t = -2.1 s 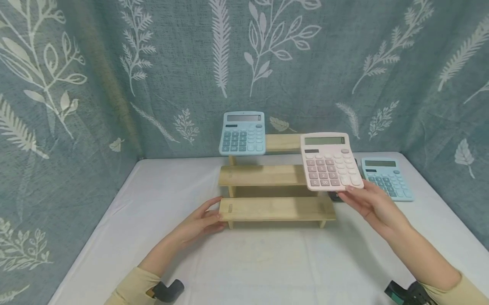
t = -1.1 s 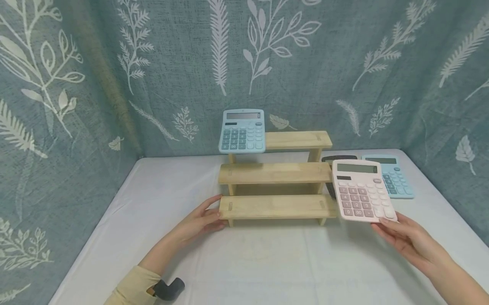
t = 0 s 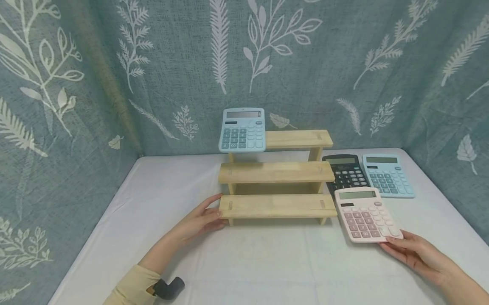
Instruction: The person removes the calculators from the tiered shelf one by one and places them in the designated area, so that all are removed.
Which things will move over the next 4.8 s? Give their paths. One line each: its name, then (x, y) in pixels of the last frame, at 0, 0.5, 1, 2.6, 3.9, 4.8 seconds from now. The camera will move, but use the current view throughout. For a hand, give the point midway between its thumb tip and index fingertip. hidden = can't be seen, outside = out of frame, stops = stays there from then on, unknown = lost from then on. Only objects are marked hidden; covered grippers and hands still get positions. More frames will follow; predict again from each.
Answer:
right hand: (371, 232) (370, 234) (379, 235) (378, 224) (282, 170) (255, 155)

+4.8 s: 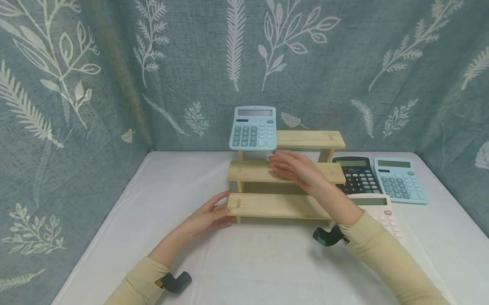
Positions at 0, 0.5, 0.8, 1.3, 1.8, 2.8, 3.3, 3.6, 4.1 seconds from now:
light blue calculator: (254, 128) (254, 128) (254, 128) (253, 128) (254, 129) (262, 132) (272, 144) (279, 150) (292, 164)
right hand: (265, 153) (260, 151) (259, 148) (258, 148) (258, 148) (269, 153) (282, 163) (291, 168) (307, 181)

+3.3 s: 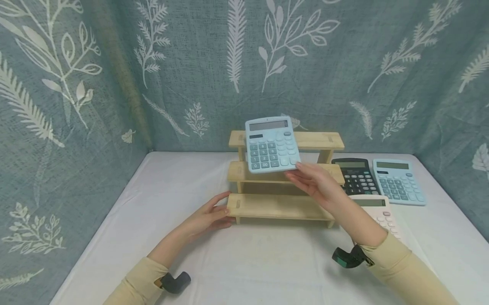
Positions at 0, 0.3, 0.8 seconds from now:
light blue calculator: (272, 145) (279, 151) (292, 166)
right hand: (282, 164) (291, 169) (306, 182)

